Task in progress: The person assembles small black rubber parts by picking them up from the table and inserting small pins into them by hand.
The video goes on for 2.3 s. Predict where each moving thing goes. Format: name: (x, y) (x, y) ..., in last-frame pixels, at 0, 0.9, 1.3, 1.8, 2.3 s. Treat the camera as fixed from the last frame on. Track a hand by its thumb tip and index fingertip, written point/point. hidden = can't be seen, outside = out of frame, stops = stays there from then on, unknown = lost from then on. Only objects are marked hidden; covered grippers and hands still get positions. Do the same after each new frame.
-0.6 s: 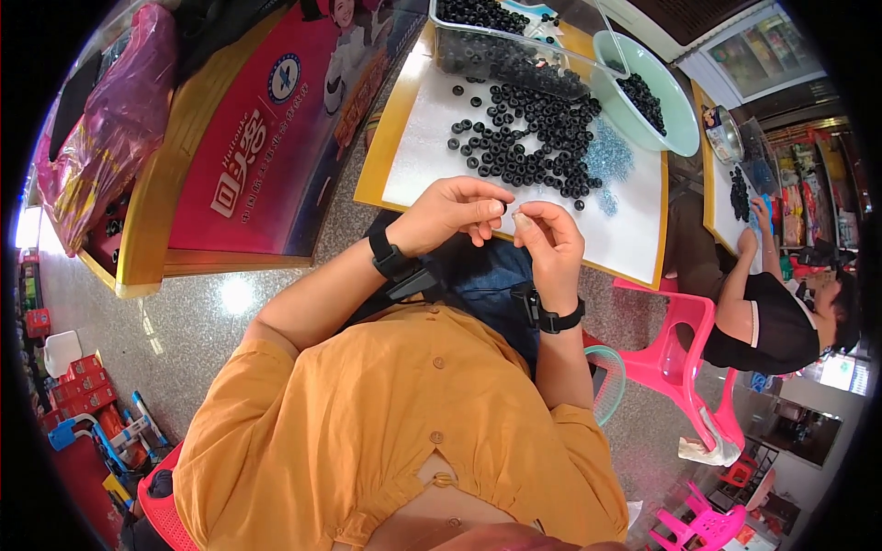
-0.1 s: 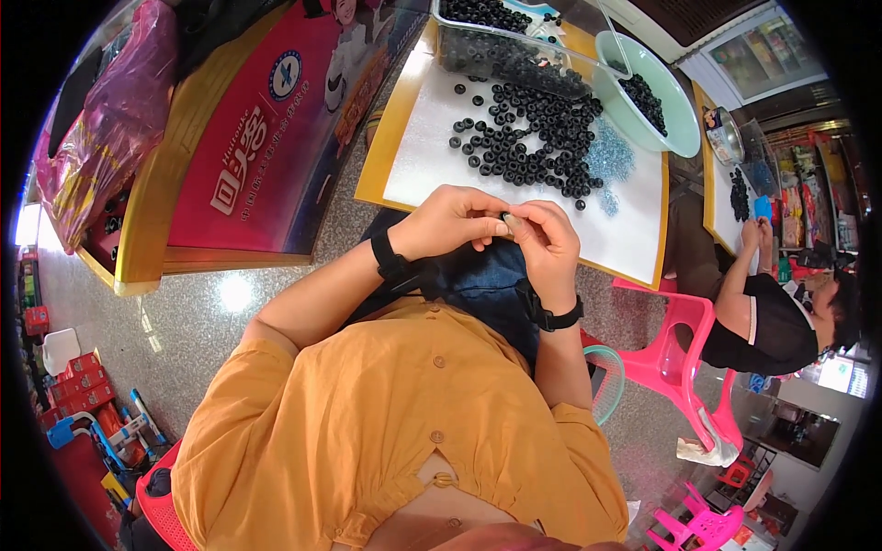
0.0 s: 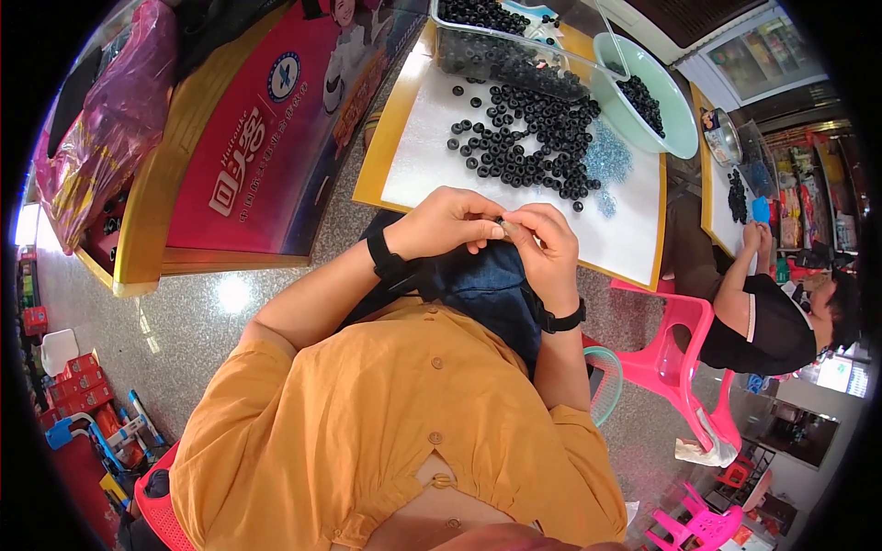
small black rubber ring: (499, 220) (495, 199) (496, 196) (505, 216) (505, 214)
left hand: (501, 228)/(508, 222) (495, 206)/(506, 196) (496, 203)/(506, 189) (504, 224)/(510, 208) (502, 225)/(506, 201)
right hand: (511, 223)/(512, 214) (534, 131)/(527, 127) (539, 171)/(538, 166) (521, 218)/(515, 207) (520, 217)/(514, 209)

